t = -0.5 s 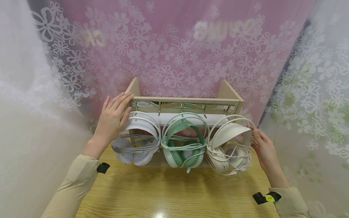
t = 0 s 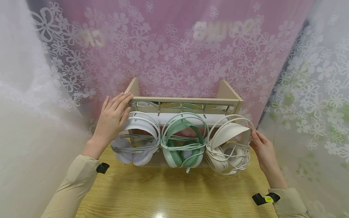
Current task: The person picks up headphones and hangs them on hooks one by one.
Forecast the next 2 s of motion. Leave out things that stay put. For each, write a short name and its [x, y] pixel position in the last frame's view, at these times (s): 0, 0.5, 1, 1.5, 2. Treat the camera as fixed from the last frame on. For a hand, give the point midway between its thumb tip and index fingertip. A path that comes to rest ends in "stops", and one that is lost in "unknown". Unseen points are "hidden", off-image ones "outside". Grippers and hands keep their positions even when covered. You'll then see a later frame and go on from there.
right hand: [253, 129] [254, 132] [257, 135] [259, 139] [260, 141]

